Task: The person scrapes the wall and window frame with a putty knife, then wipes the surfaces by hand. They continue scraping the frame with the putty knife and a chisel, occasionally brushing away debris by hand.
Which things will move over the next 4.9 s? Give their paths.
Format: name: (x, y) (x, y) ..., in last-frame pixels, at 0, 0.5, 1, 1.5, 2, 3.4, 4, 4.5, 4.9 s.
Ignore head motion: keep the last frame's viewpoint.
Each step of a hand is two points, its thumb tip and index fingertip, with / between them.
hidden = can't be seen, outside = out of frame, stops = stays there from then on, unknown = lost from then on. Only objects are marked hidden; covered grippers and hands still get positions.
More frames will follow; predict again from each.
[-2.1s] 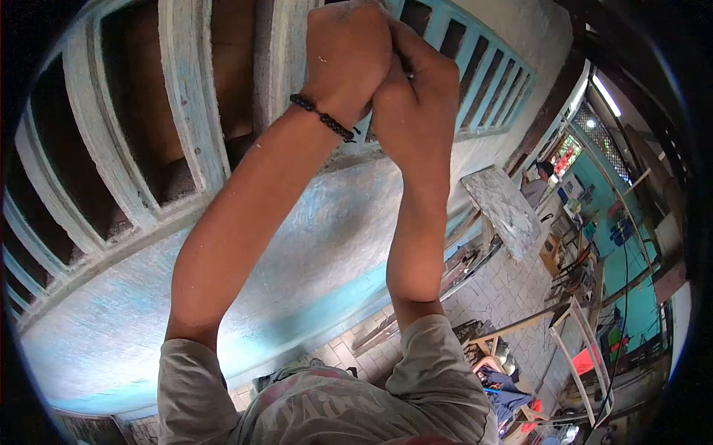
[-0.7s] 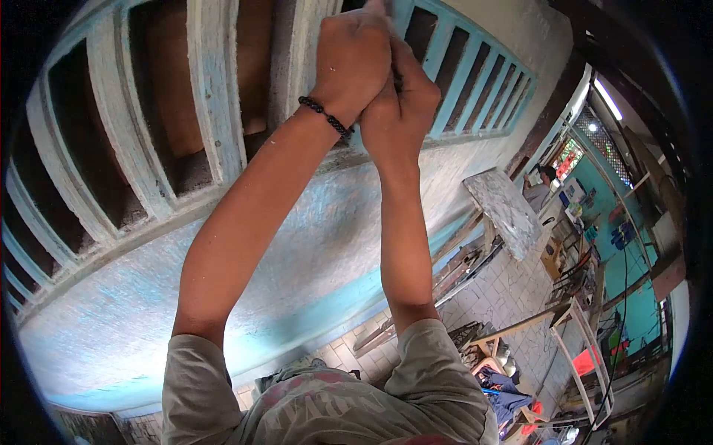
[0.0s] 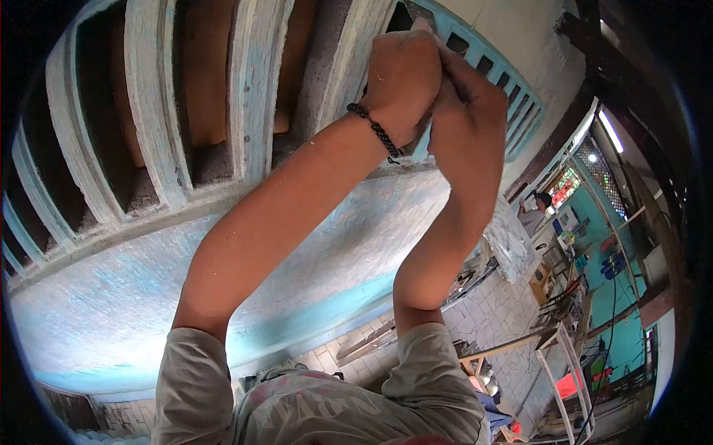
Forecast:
putty knife with yellow handle: hidden (480, 80) (516, 50) (527, 61) (542, 65) (531, 64) (534, 65) (531, 59) (539, 63)
left hand: (424, 28)/(446, 58) (436, 16)/(470, 44) (386, 77)/(398, 85) (290, 105)/(291, 101) (295, 114)/(296, 107) (297, 125)/(294, 121) stops
right hand: (442, 82)/(431, 47) (449, 73)/(463, 39) (502, 13)/(478, 20) (522, 17)/(518, 30) (536, 48)/(524, 27) (528, 67)/(517, 42) (539, 48)/(524, 29) (519, 24)/(529, 40) (512, 19)/(532, 41)

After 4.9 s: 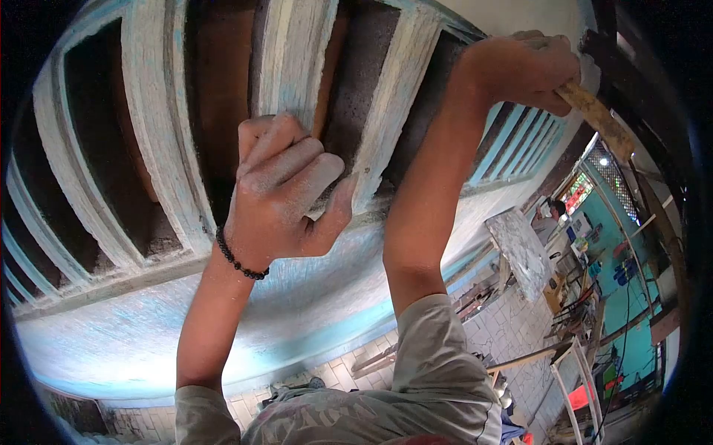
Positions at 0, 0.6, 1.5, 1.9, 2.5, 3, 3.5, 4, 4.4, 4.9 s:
putty knife with yellow handle: (573, 95) (566, 102) (563, 95) (567, 98) (569, 94) (569, 99) (566, 86) (554, 98) (560, 99) (561, 101)
right hand: (548, 47)/(565, 70) (573, 96)/(563, 80) (563, 81)/(551, 67) (568, 100)/(565, 67) (554, 63)/(551, 48) (556, 63)/(554, 59) (559, 48)/(552, 54) (532, 47)/(536, 50) (564, 89)/(557, 63) (566, 62)/(557, 55)

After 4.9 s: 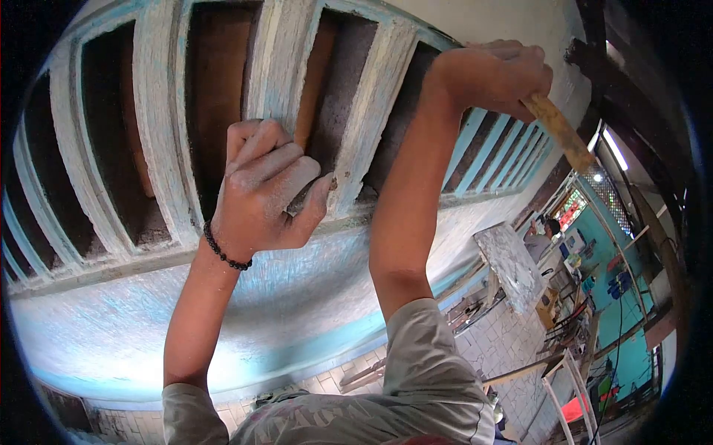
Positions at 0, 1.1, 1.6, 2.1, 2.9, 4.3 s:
putty knife with yellow handle: (538, 105) (542, 94) (540, 100) (544, 100) (522, 176) (430, 254)
left hand: (319, 181)/(311, 176) (319, 180)/(310, 176) (321, 178)/(311, 173) (317, 180)/(308, 175) (319, 183)/(309, 179) (337, 208)/(346, 179)
right hand: (541, 65)/(535, 61) (517, 65)/(515, 50) (528, 56)/(527, 59) (541, 58)/(526, 59) (565, 171)/(516, 150) (416, 276)/(430, 247)

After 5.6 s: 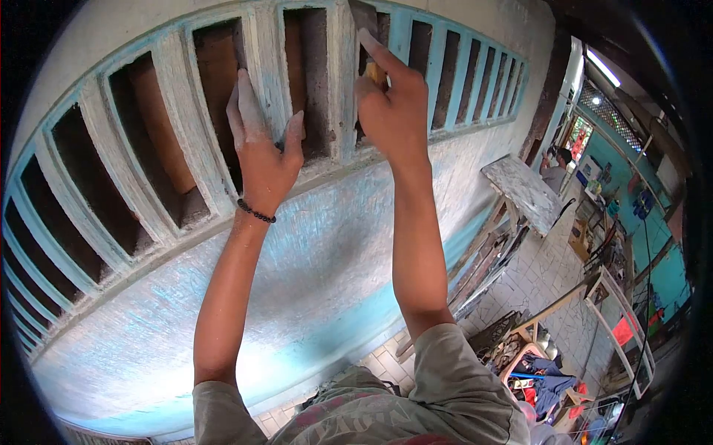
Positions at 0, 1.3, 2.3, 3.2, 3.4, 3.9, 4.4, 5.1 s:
putty knife with yellow handle: (371, 53) (347, 50) (343, 30) (312, 55) (309, 49) (340, 27) (339, 32) (363, 32)
left hand: (297, 115)/(243, 73) (294, 119)/(243, 73) (301, 126)/(242, 75) stops
right hand: (368, 85)/(366, 45) (337, 53)/(328, 54) (317, 37)/(329, 19) (325, 30)/(339, 24) (338, 22)/(348, 11) (360, 17)/(365, 10) (355, 23)/(366, 21) (380, 24)/(385, 22)

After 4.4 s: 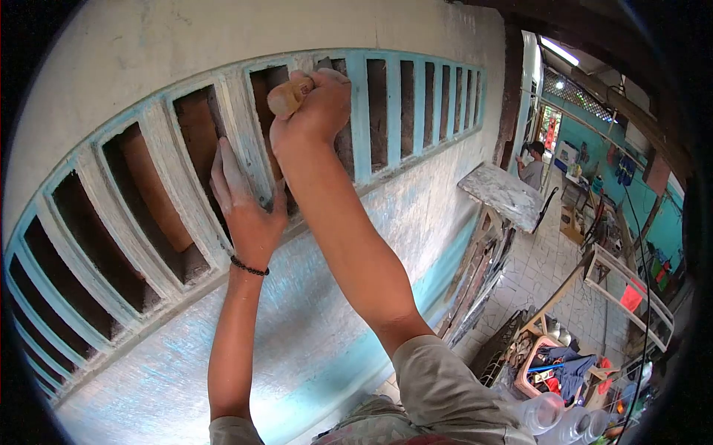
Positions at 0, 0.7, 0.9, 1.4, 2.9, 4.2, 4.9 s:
putty knife with yellow handle: (301, 87) (322, 82) (324, 80) (303, 84) (300, 92) (297, 98) (305, 86)
right hand: (313, 76)/(323, 72) (336, 72)/(340, 69) (327, 76)/(336, 71) (318, 74)/(329, 68) (314, 75)/(321, 71) (312, 78)/(317, 76) (322, 68)/(317, 64)

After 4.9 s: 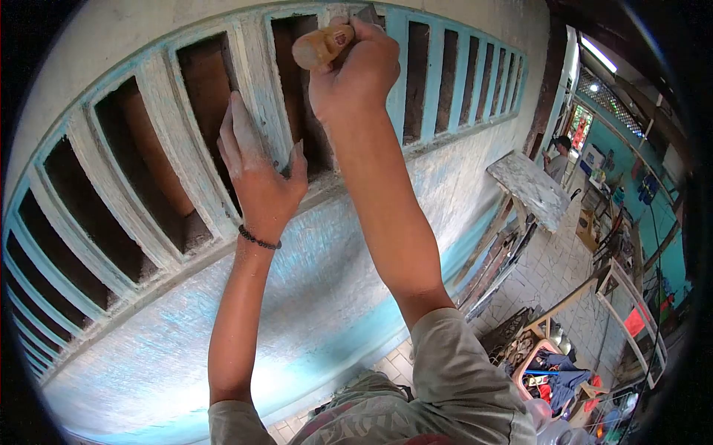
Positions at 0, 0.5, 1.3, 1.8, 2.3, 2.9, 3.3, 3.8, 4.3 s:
putty knife with yellow handle: (336, 39) (339, 50) (322, 49) (336, 47) (439, 229) (445, 227) (443, 226) (473, 246) (456, 244)
left hand: (298, 141)/(236, 96) (291, 146)/(236, 94) (295, 145)/(237, 96) (293, 143)/(235, 96) (293, 146)/(236, 99) (313, 153)/(279, 102) (453, 57)/(394, 7) (435, 82)/(425, 33) (377, 91)/(367, 34)
right hand: (359, 20)/(353, 16) (358, 26)/(352, 25) (347, 28)/(349, 25) (360, 24)/(362, 22) (445, 209)/(465, 196) (445, 224)/(446, 218) (443, 220)/(436, 209) (469, 236)/(463, 232) (450, 238)/(443, 236)

